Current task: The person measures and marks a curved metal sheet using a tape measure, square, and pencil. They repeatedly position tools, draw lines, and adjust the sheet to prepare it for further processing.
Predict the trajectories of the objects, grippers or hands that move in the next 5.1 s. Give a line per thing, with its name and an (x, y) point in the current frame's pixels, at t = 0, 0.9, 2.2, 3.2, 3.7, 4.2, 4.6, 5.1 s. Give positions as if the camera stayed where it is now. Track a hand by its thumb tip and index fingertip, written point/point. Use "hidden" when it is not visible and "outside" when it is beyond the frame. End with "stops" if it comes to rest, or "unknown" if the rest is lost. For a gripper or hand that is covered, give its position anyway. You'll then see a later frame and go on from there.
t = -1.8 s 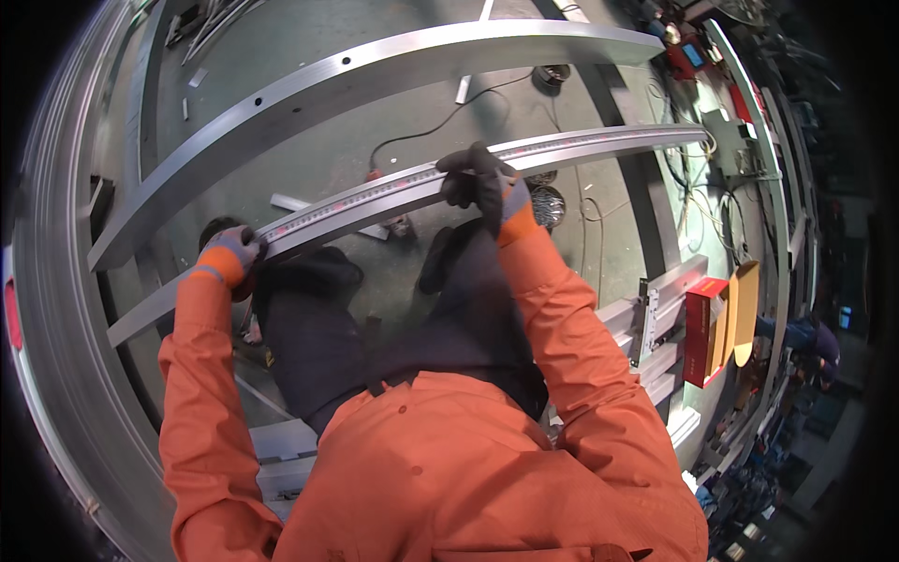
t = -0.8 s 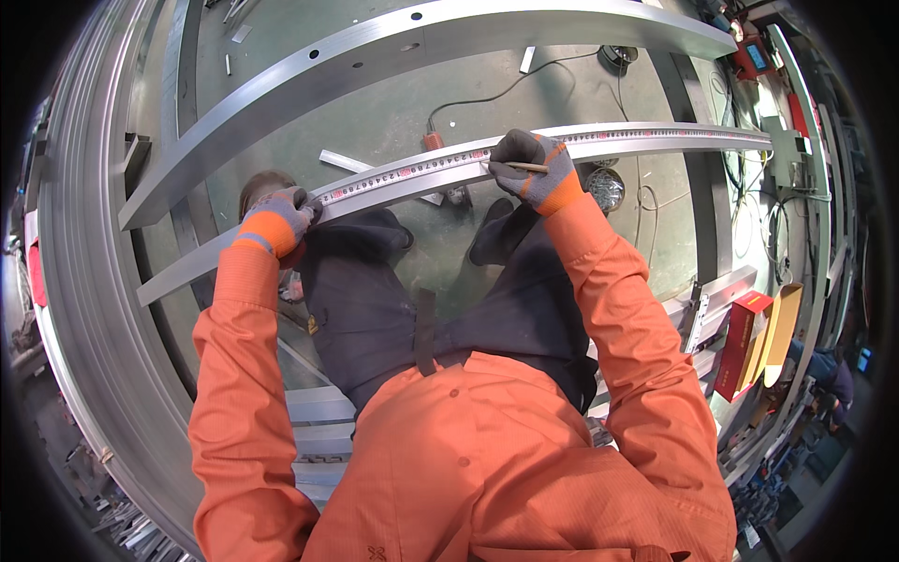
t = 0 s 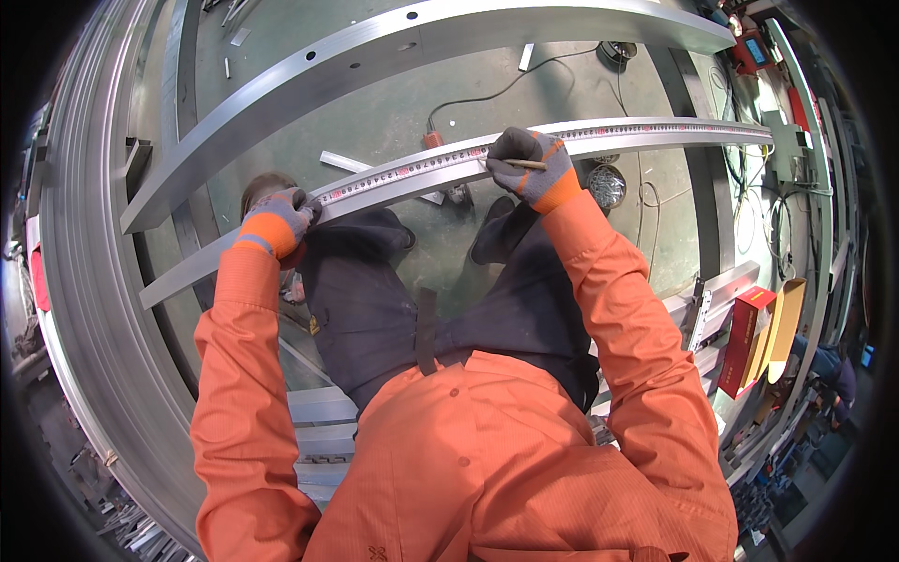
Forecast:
red tape measure: (295, 242) (293, 242) (323, 326) (413, 282) (275, 218) (254, 254) stops
wooden pencil: (517, 163) (515, 162) (627, 189) hidden hidden hidden hidden hidden
metal triangle square: hidden hidden (658, 407) (630, 381) (669, 376) (732, 306) (542, 193) (441, 158)
left hand: (313, 207)/(305, 204) (312, 209)/(299, 203) (325, 273)/(325, 271) (415, 281)/(407, 265) (293, 209)/(278, 197) (341, 117)/(369, 116) (376, 162)/(351, 120) (439, 211)/(410, 119)
right hand: (482, 168)/(495, 161) (482, 167)/(495, 158) (656, 172)/(647, 144) (638, 388)/(666, 379) (684, 376)/(689, 377) (759, 309)/(757, 299) (584, 179)/(580, 180) (487, 188)/(483, 188)

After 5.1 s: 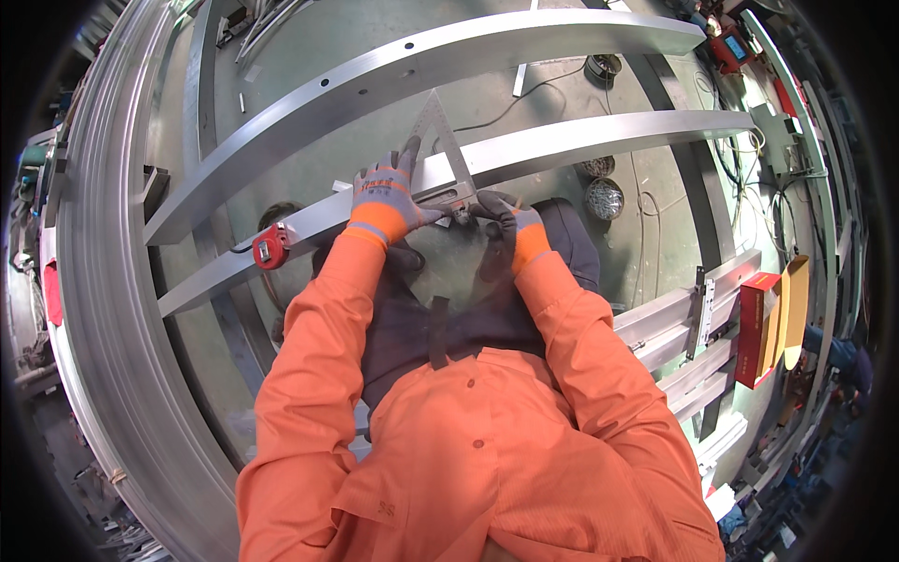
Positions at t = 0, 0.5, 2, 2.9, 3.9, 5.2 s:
wooden pencil: hidden (549, 152) (500, 153) (502, 157) (504, 181) (481, 219)
metal triangle square: (437, 160) (438, 155) (441, 154) (446, 153) (440, 157) (453, 218)
left hand: (440, 215)/(411, 135) (439, 208)/(417, 131) (440, 207)/(419, 131) (452, 208)/(425, 130) (442, 207)/(419, 132) (454, 231)/(454, 216)
right hand: (483, 192)/(480, 195) (538, 123)/(514, 137) (487, 156)/(485, 148) (493, 161)/(487, 147) (498, 198)/(507, 182) (469, 228)/(474, 214)

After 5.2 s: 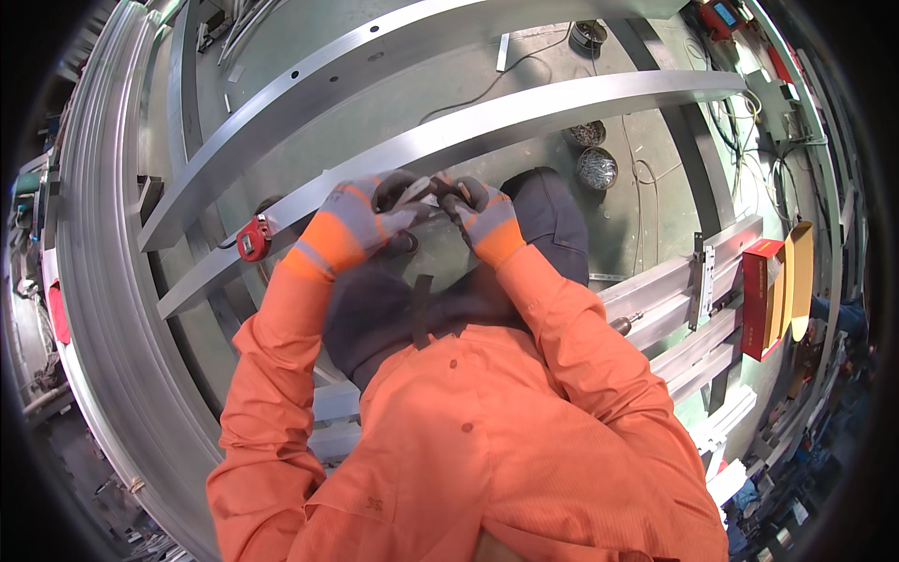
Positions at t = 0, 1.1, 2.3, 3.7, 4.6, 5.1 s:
wooden pencil: (457, 194) (487, 185) (469, 169) (475, 95) (463, 83) (462, 86)
metal triangle square: (419, 194) (424, 159) (429, 159) (370, 82) (408, 145) (409, 142)
left hand: (419, 207)/(423, 192) (414, 170)/(410, 149) (419, 163)/(413, 144) (345, 97)/(352, 75) (404, 160)/(403, 146) (406, 151)/(409, 134)
right hand: (444, 203)/(450, 189) (489, 172)/(475, 177) (459, 165)/(456, 153) (466, 112)/(457, 96) (455, 85)/(448, 87) (454, 86)/(447, 90)

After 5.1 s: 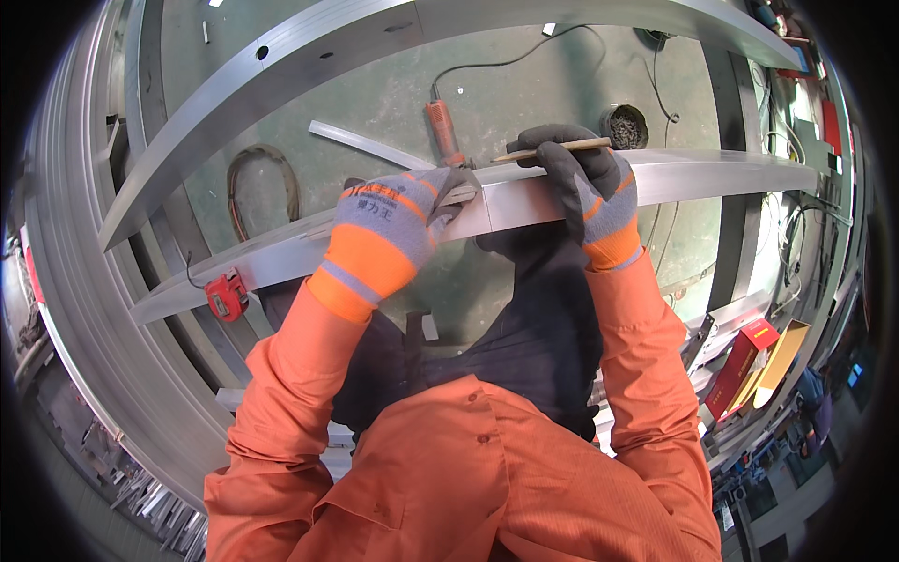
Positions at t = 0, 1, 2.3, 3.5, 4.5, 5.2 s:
wooden pencil: (552, 149) (532, 153) (519, 149) (510, 139) (513, 134) (499, 135)
left hand: (445, 211)/(451, 179) (431, 230)/(447, 189) (454, 244)/(454, 182) (457, 244)/(448, 196) stops
right hand: (542, 148)/(525, 141) (524, 169)/(510, 153) (517, 173)/(495, 148) (491, 147)/(491, 143) (488, 131)/(497, 145) (480, 144)/(482, 146)

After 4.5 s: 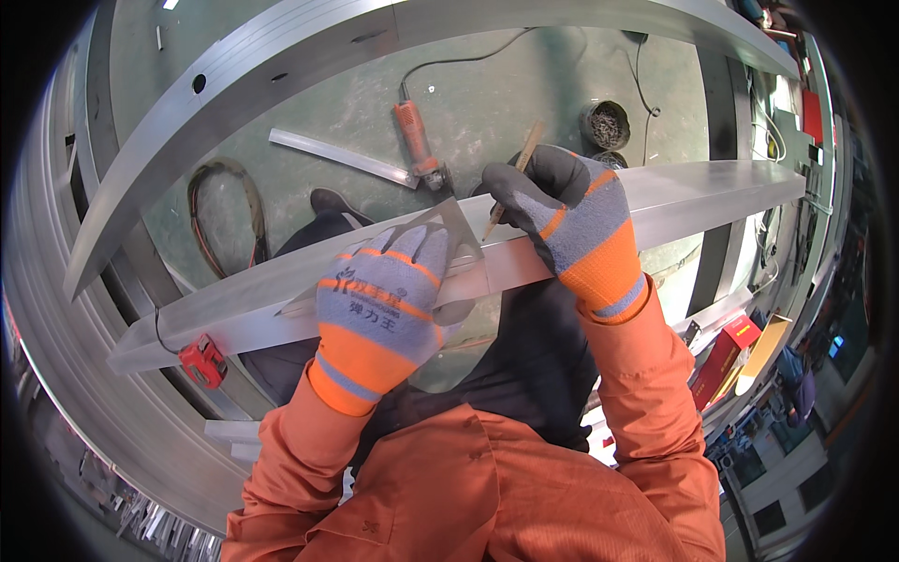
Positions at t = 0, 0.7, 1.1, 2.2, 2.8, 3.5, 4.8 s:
red tape measure: (204, 361) (204, 361) (204, 361) (204, 361) (204, 361) (196, 297) (213, 262)
wooden pencil: (514, 180) (495, 176) (473, 177) (633, 169) hidden hidden hidden
metal triangle square: (433, 250) (433, 251) (434, 254) (417, 277) (587, 407) (617, 388) (623, 408)
long plain aluminum beam: (478, 247) (478, 247) (478, 247) (478, 247) (478, 247) (478, 247) (491, 165)
left hand: (448, 302)/(437, 248) (455, 301)/(441, 246) (451, 297)/(438, 247) (405, 326)/(413, 274) (427, 437)/(408, 407) (204, 289)/(188, 246) (246, 269)/(223, 210)
right hand: (486, 180)/(493, 190) (474, 190)/(474, 188) (465, 191)/(485, 187) (623, 168)/(597, 147) (633, 390)/(649, 375) (611, 404)/(616, 404) (527, 183)/(532, 196)

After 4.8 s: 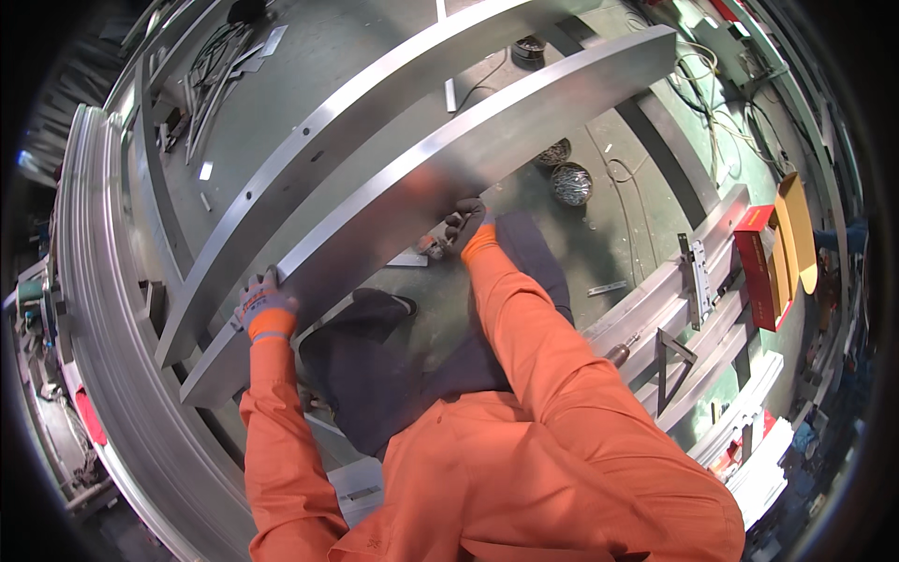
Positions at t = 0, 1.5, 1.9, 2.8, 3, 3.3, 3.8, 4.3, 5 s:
red tape measure: (261, 288) (258, 345) stops
long plain aluminum beam: (410, 194) (391, 219) stops
silver mortise lock body: (695, 278) (693, 258) (699, 258) (426, 325) (359, 249) (352, 227) (351, 232) (357, 226) (358, 225)
left hand: (286, 303)/(269, 271) (269, 342)/(241, 323) (317, 324)/(292, 298) (408, 318)/(406, 297) (338, 252)/(336, 242) (324, 230)/(322, 223) (322, 235)/(318, 231) (362, 261)/(337, 209) (357, 256)/(341, 211)
right hand: (454, 200)/(465, 208) (680, 285)/(707, 259) (691, 273)/(712, 257) (497, 206)/(494, 196) (508, 216)/(506, 217) (497, 214)/(489, 231) (479, 210)/(465, 232) (437, 155)/(416, 180) (431, 162)/(418, 182)

